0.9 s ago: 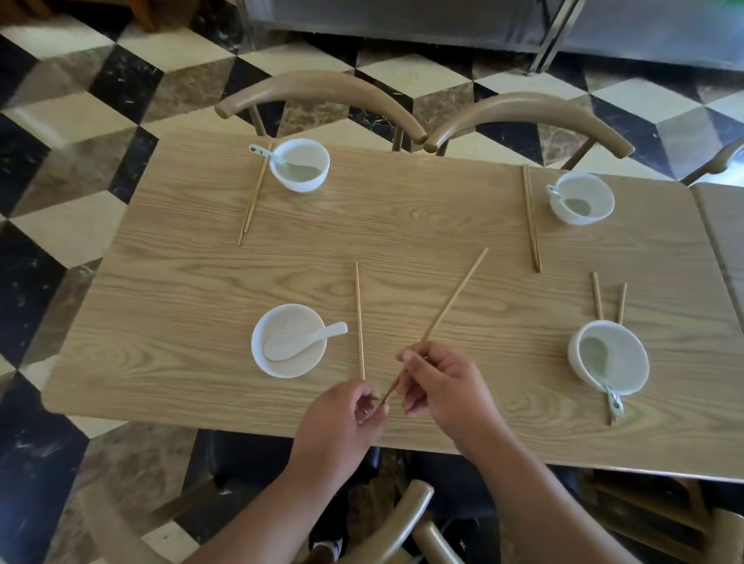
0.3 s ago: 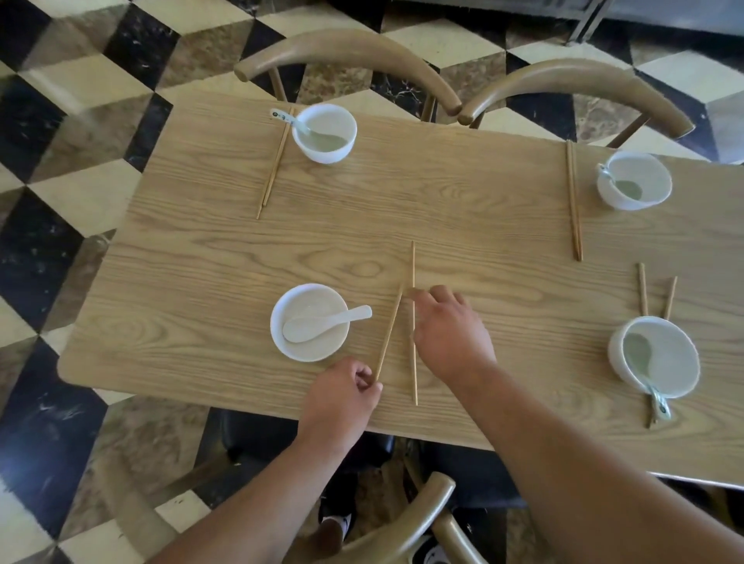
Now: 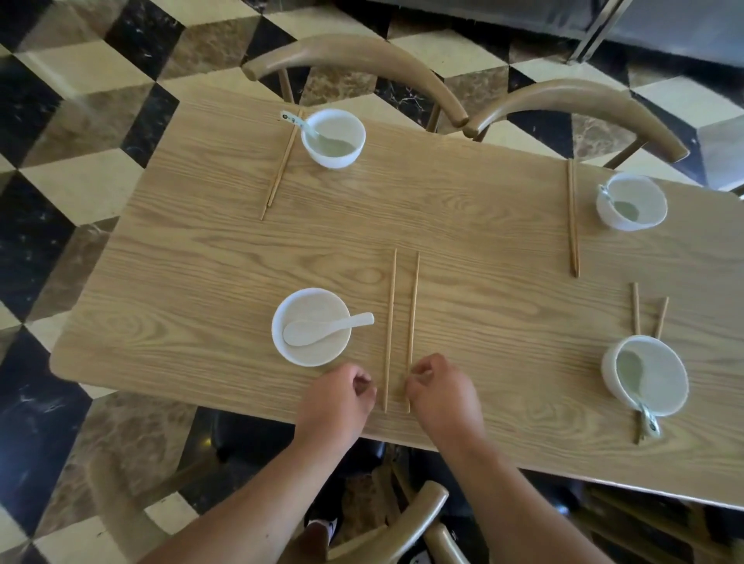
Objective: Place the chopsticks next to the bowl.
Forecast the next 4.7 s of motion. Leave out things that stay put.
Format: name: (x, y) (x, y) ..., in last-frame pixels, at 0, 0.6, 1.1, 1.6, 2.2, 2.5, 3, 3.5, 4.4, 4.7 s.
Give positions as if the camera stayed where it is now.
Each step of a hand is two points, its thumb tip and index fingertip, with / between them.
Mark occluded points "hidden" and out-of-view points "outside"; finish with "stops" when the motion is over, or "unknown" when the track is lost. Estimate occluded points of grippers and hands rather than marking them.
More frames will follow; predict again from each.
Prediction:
wooden chopstick: (413, 330) (385, 328) stops
pair of wooden chopsticks: (648, 330) (648, 330) (648, 330) (648, 330) (648, 330) (648, 330) (648, 330) (641, 359) outside (723, 388)
left hand: (374, 382)/(369, 376) (365, 383)/(366, 385) (363, 384)/(366, 388) (363, 383)/(364, 386) (440, 402)/(438, 417) (594, 448)/(587, 470) (673, 453)/(645, 452) (651, 436)/(654, 449) outside/(716, 453) (726, 454)/(712, 461)
right hand: (412, 377)/(415, 370) (382, 390)/(376, 390) (383, 385)/(379, 387) (383, 385)/(379, 387) (466, 397)/(462, 400) (636, 465)/(643, 484) (706, 468)/(699, 473) outside outside outside

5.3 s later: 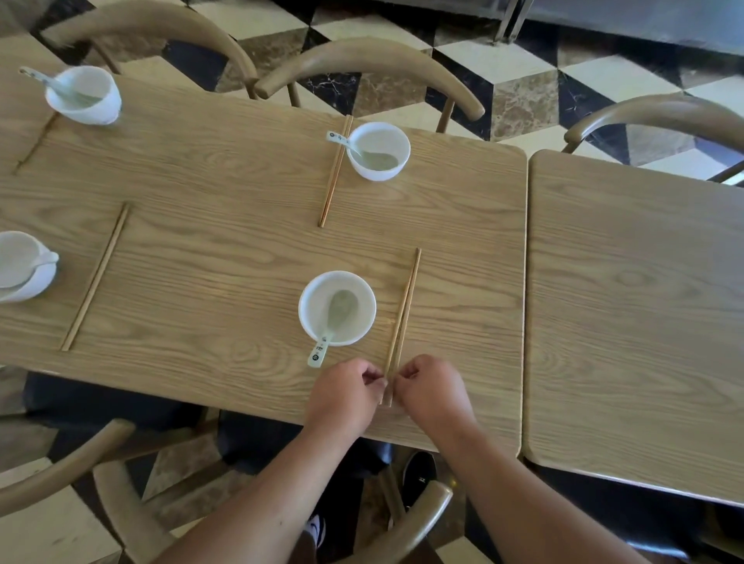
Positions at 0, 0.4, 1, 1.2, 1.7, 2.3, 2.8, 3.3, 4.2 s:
pair of wooden chopsticks: (402, 327) (400, 324) (394, 321) (394, 321) (394, 321) (394, 321) (394, 321) (394, 321) (376, 330)
pale green soup spoon: (332, 327) (332, 327) (332, 327) (332, 327) (332, 327) (352, 315) (348, 318) stops
left hand: (384, 377)/(382, 376) (381, 374)/(382, 378) (364, 381)/(356, 408) (289, 366)/(272, 398) (307, 313)/(301, 288) (307, 318)/(302, 292) (303, 324)/(300, 298) (300, 329)/(293, 341) (293, 337)/(289, 313)
right hand: (400, 384)/(398, 388) (401, 380)/(397, 385) (390, 366)/(387, 380) (337, 353)/(334, 378) (342, 344)/(352, 362) (384, 333)/(384, 342) (365, 319)/(366, 310) (414, 327)/(412, 325) (369, 377)/(380, 362)

